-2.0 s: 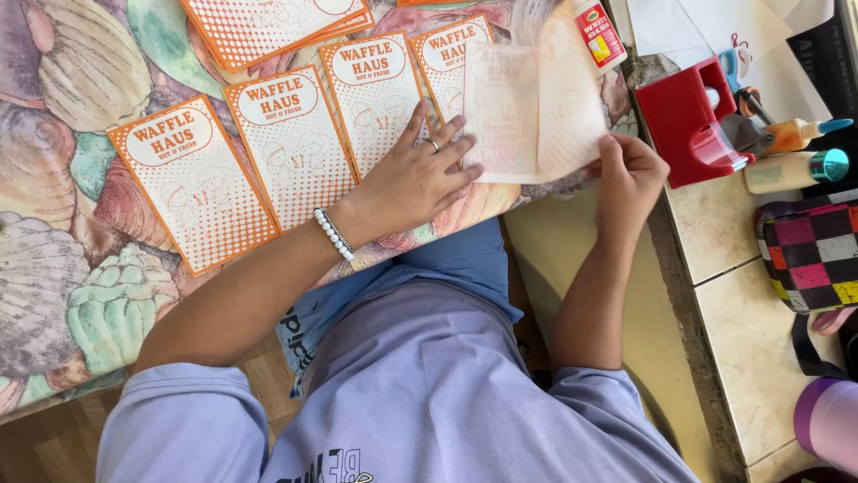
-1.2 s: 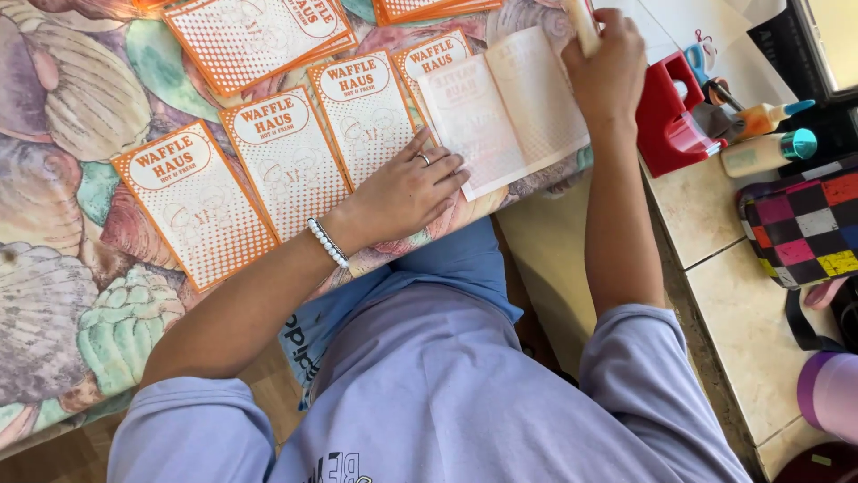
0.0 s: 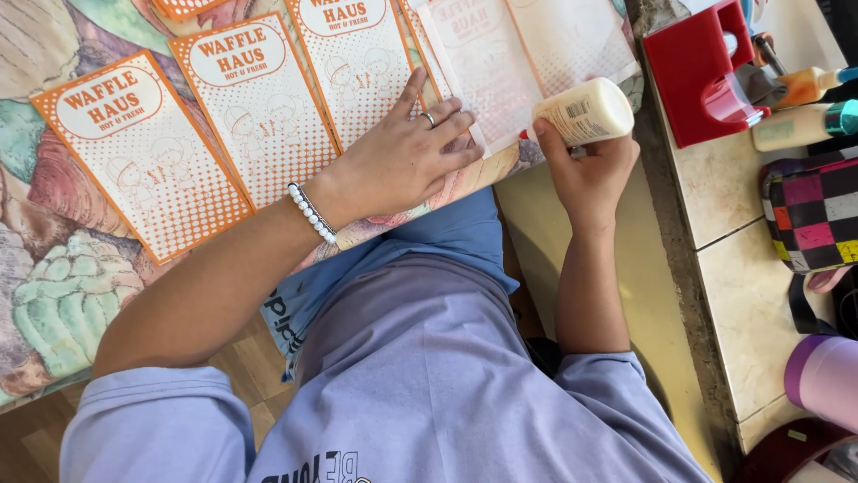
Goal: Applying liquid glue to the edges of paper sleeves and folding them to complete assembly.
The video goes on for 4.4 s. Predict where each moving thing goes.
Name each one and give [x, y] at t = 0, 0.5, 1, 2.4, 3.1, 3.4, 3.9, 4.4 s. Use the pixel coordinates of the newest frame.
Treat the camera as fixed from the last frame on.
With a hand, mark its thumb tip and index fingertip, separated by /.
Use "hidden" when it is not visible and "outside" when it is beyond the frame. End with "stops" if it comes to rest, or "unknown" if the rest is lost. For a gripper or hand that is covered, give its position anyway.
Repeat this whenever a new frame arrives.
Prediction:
white glue bottle with red tip: [585, 114] [554, 133] [554, 137] [620, 106] [567, 137] [590, 121] [726, 128] [721, 196]
orange and white Waffle Haus paper sleeve: [526, 56] [528, 61] [528, 65] [529, 65] [530, 66] [528, 66] [518, 59] [532, 87]
left hand: [458, 171]/[476, 149] [457, 171]/[477, 149] [455, 163]/[476, 148] [454, 160]/[477, 148] [458, 158]/[475, 147] [457, 157]/[476, 146] [457, 169]/[485, 152] [456, 124]/[489, 111]
right hand: [539, 122]/[575, 91] [523, 127]/[533, 127] [520, 130]/[534, 130] [600, 90]/[605, 93] [538, 126]/[551, 132] [565, 107]/[573, 116] [708, 120]/[721, 106] [688, 179]/[733, 182]

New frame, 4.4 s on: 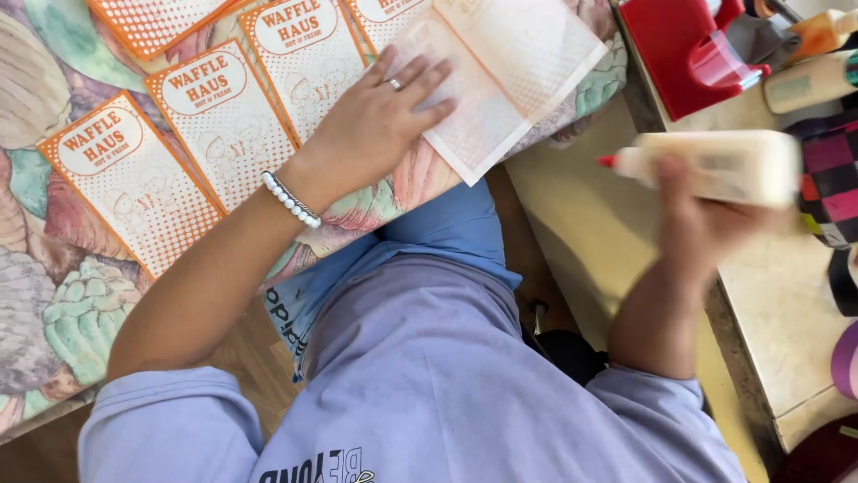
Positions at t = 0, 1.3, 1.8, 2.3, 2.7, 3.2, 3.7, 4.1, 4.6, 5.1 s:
white glue bottle with red tip: [715, 168] [516, 145] [542, 134] [553, 126] [544, 131] [596, 94] [688, 70] outside outside outside
orange and white Waffle Haus paper sleeve: [493, 74] [441, 74] [440, 71] [441, 72] [442, 71] [443, 69] [441, 64] [448, 91] [464, 104] [477, 116]
left hand: [420, 120]/[454, 103] [434, 164]/[451, 137] [432, 162]/[452, 137] [431, 163]/[451, 135] [432, 163]/[450, 136] [431, 164]/[450, 136] [430, 163]/[448, 135] [447, 131]/[443, 108] [419, 72]/[432, 7] [474, 80]/[456, 65]
right hand: [678, 152]/[731, 150] [480, 142]/[497, 137] [511, 123]/[524, 130] [522, 112]/[535, 121] [511, 120]/[527, 127] [568, 82]/[574, 88] [662, 55]/[679, 46] outside [613, 60]/[631, 28] [555, 148]/[604, 115]

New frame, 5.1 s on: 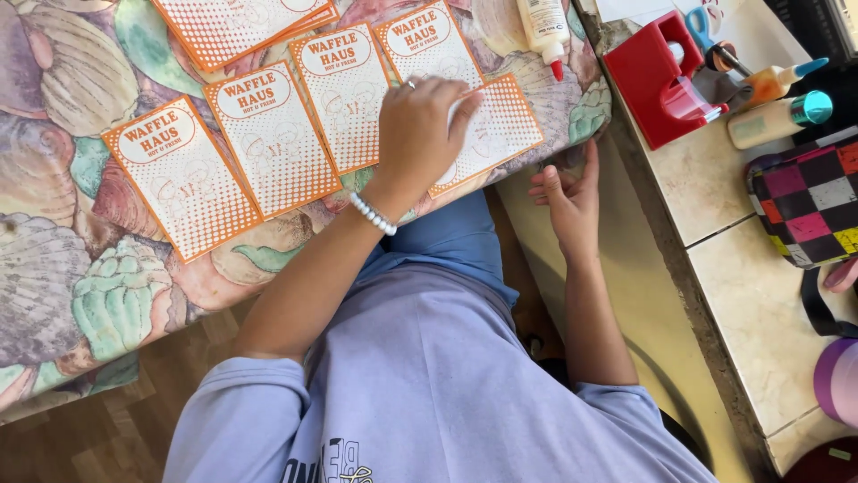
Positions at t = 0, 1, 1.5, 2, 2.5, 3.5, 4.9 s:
orange and white Waffle Haus paper sleeve: [485, 131] [445, 199] [446, 203] [439, 203] [404, 197] [465, 198] [467, 183]
left hand: [484, 100]/[469, 90] [426, 204]/[413, 185] [404, 176]/[402, 167] [393, 175]/[395, 171] [391, 191]/[396, 185] [406, 171]/[404, 169] [390, 149]/[389, 151]
right hand: [551, 169]/[594, 145] [500, 156]/[621, 97] [506, 157]/[627, 100] [511, 168]/[608, 105] [418, 189]/[429, 171] [539, 188]/[626, 85] [567, 129]/[600, 95]

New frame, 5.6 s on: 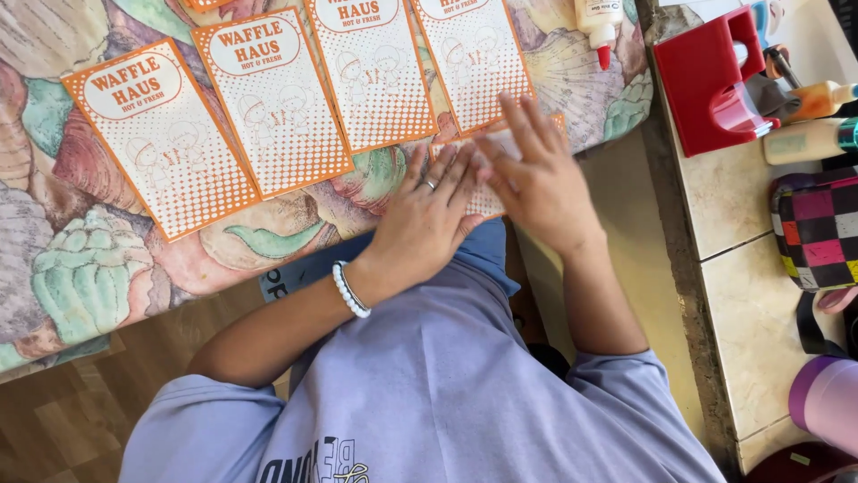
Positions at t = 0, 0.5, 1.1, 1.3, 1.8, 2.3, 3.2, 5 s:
white glue bottle with red tip: [598, 17] [598, 17] [598, 17] outside [598, 41] [610, 22] stops
orange and white Waffle Haus paper sleeve: [499, 164] [499, 174] [493, 185] [488, 188] [498, 191] [544, 149] [544, 101] [561, 75]
orange and white Waffle Haus paper sleeve: [162, 140] [162, 140] [162, 140] [162, 140] [162, 140] [162, 140] [128, 151] [94, 141]
left hand: [488, 217]/[483, 162] [466, 213]/[461, 161] [456, 233]/[452, 183] [444, 255]/[448, 187] [438, 202]/[448, 200] [518, 252]/[512, 203] [219, 224]/[179, 140] [263, 0]/outside
right hand: [480, 166]/[476, 141] [542, 155]/[535, 123] [600, 67]/[643, 24] [569, 10]/outside [584, 72]/[652, 17] [560, 127]/[602, 54] [295, 195]/[281, 134] [531, 102]/[571, 61]

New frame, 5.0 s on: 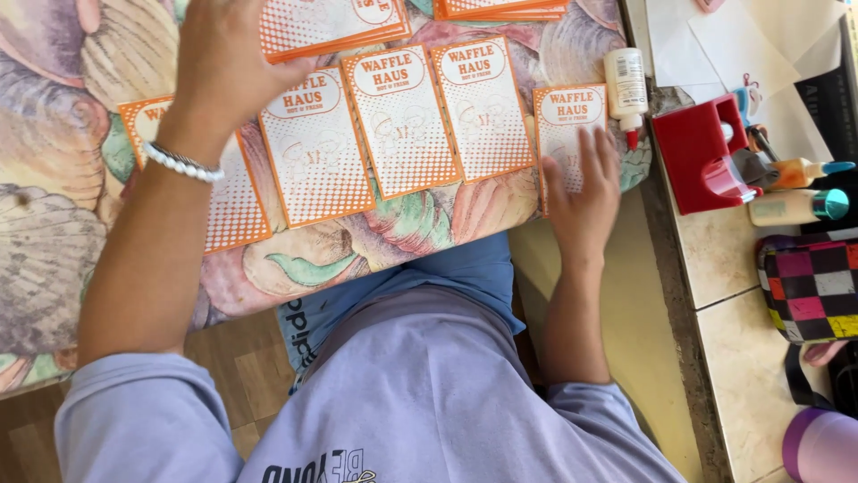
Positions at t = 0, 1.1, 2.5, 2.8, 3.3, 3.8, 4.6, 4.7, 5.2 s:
white glue bottle with red tip: [626, 87] [621, 69] [459, 173] [446, 184] [419, 179] [335, 228] [422, 197] [448, 186] [560, 200]
orange and white Waffle Haus paper sleeve: [574, 141] [567, 120] stops
orange and white Waffle Haus paper sleeve: [214, 181] [214, 181] [245, 170] [200, 163] [202, 165] [156, 169] [169, 165] [173, 160] [175, 168]
orange and white Waffle Haus paper sleeve: [315, 145] [315, 145] [315, 145] [315, 145] [315, 145] [296, 137] stops
left hand: [322, 63]/[294, 17] [489, 165]/[493, 150] [268, 191]/[236, 151] [237, 187]/[201, 148] [317, 207]/[285, 158] [215, 214]/[107, 185] [208, 208]/[198, 194] [215, 207]/[189, 182] [228, 235]/[175, 221]
right hand: [544, 160]/[580, 128] [604, 65]/[636, 72] [447, 195]/[442, 159] [421, 191]/[419, 154] [396, 203]/[396, 165] [337, 252]/[313, 222] [417, 185]/[427, 143] [435, 175]/[455, 141] [594, 186]/[606, 145]

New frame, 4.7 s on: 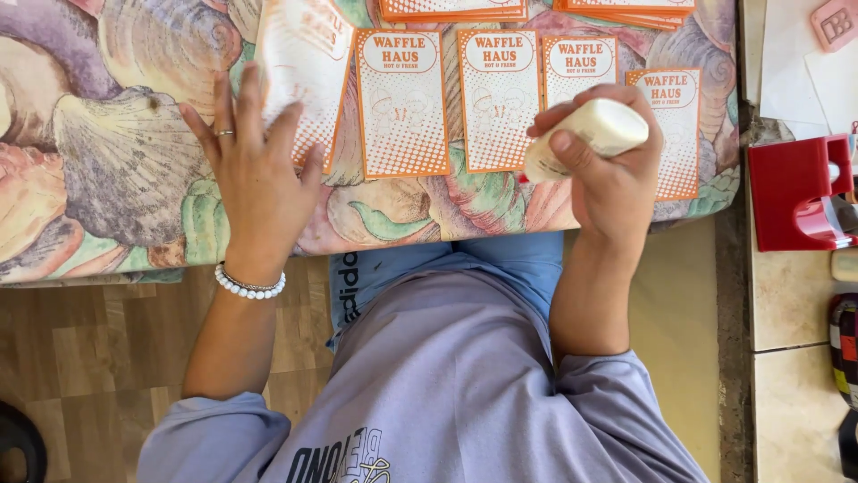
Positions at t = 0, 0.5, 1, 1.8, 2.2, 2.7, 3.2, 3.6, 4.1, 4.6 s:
white glue bottle with red tip: [587, 140] [688, 179] [714, 244] [600, 181] [558, 171] [633, 176] [701, 194] [739, 212] [588, 213] [735, 212]
orange and white Waffle Haus paper sleeve: [581, 74] [581, 74] [581, 74] [581, 74] [581, 74] [578, 116] [612, 129] [626, 121] [615, 122] [607, 120]
left hand: [315, 142]/[299, 112] [317, 173]/[276, 148] [389, 141]/[387, 103] [356, 138]/[352, 85] [461, 159]/[486, 113] [517, 177]/[558, 133] [519, 188]/[553, 151] [520, 191]/[543, 152] [518, 169]/[549, 136] [520, 166]/[546, 147]
right hand: [554, 138]/[579, 109] [717, 177]/[733, 141] [740, 304]/[731, 228] [577, 177]/[591, 167] [562, 177]/[566, 169] [604, 162]/[618, 155] [691, 164]/[713, 168] [706, 191]/[729, 189] [571, 212]/[581, 194] [729, 182]/[763, 183]

